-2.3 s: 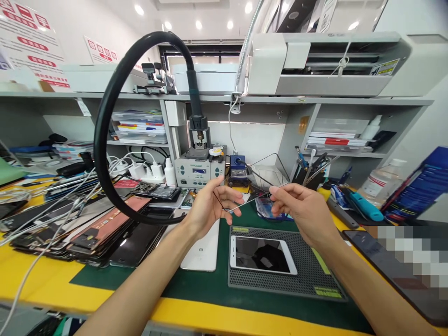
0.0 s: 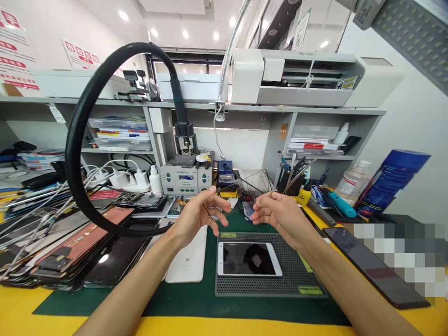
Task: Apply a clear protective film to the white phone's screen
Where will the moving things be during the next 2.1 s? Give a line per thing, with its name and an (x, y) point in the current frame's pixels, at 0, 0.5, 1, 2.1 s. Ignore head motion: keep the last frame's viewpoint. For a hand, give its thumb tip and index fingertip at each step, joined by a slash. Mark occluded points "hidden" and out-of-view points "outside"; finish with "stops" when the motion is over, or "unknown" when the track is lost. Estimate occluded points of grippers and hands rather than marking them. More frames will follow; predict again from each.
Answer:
clear screen protector film: (232, 206) (230, 210) (226, 209) (250, 219)
left hand: (219, 187)/(231, 208) (216, 188)/(232, 209) (213, 187)/(232, 206) (236, 225)/(238, 212)
right hand: (255, 201)/(257, 204) (256, 205)/(260, 205) (252, 206)/(250, 206) (281, 238)/(256, 213)

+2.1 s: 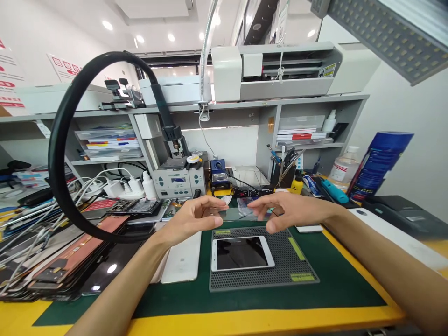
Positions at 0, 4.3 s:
clear screen protector film: (238, 214) (241, 251)
left hand: (223, 220)/(226, 208) (203, 263)/(222, 250)
right hand: (266, 229)/(246, 208) (283, 267)/(260, 240)

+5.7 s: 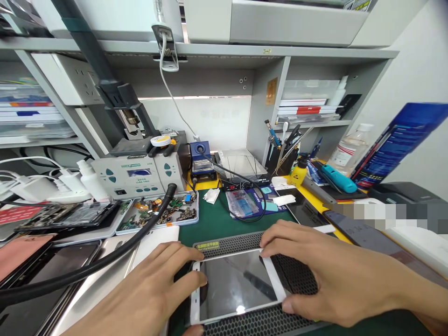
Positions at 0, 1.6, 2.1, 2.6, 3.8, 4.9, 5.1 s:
small white wipe: (283, 200) (283, 200) (283, 200) (283, 200) (285, 203) (265, 250) (265, 253)
left hand: (186, 311)/(208, 286) (172, 306)/(202, 276) unknown
right hand: (294, 312)/(265, 266) (294, 324)/(257, 264) (293, 322)/(257, 263) (294, 323)/(258, 264) (287, 208)/(280, 199) (277, 253)/(272, 261) (282, 258)/(272, 267)

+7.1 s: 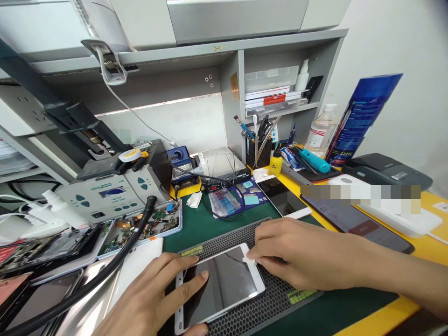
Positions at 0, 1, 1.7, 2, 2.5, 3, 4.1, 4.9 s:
small white wipe: (249, 259) (249, 264) (248, 261) (257, 283) (248, 262) (260, 288) (247, 304) (256, 298)
right hand: (263, 259)/(262, 273) (266, 263)/(263, 275) (265, 262)/(264, 274) (276, 280)/(276, 297) (264, 263)/(261, 277) (280, 287)/(271, 301) (264, 307)/(268, 325) (275, 299)/(255, 310)

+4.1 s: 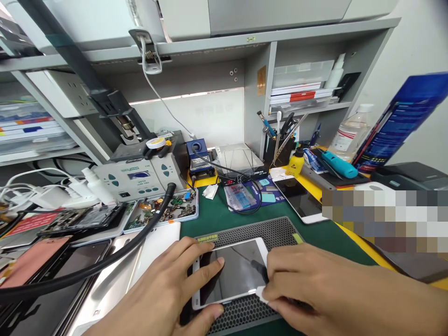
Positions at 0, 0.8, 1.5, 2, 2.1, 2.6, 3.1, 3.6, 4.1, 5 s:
small white wipe: (262, 294) (272, 290) (255, 294) (257, 293) (262, 292) (253, 295) (269, 288) (250, 293) (262, 291) (260, 241)
left hand: (214, 303)/(224, 261) (213, 303)/(224, 262) (212, 306)/(225, 263) (212, 308)/(226, 264) (209, 308)/(225, 263) (206, 307)/(225, 263) (206, 308)/(225, 262) (208, 309)/(225, 264) (204, 307)/(225, 263) (203, 307)/(225, 263)
right hand: (279, 300)/(282, 317) (292, 295)/(271, 300) (263, 296)/(258, 307) (269, 294)/(270, 304) (275, 293)/(278, 304) (262, 295)/(262, 307) (278, 287)/(284, 300) (260, 299)/(258, 305) (272, 291)/(278, 306) (258, 237)/(264, 245)

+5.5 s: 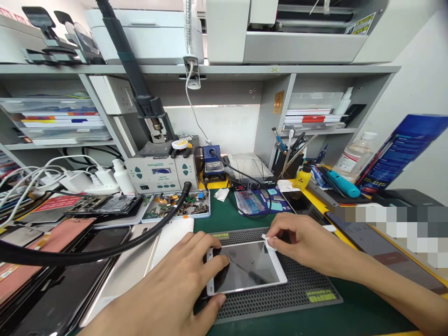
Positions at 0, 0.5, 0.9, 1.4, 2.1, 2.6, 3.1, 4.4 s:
small white wipe: (269, 242) (252, 244) (228, 250) (255, 243) (226, 248) (252, 245) (251, 245) (242, 248)
left hand: (215, 293)/(230, 267) (221, 298)/(229, 274) (217, 298)/(224, 281) (211, 287)/(229, 268) (214, 297)/(229, 266) (212, 299)/(229, 263) (207, 300)/(230, 263) (216, 300)/(238, 267)
right hand: (267, 239)/(271, 246) (254, 241)/(255, 249) (233, 247)/(233, 254) (259, 242)/(261, 249) (228, 246)/(225, 253) (252, 242)/(254, 249) (253, 240)/(251, 248) (244, 243)/(242, 252)

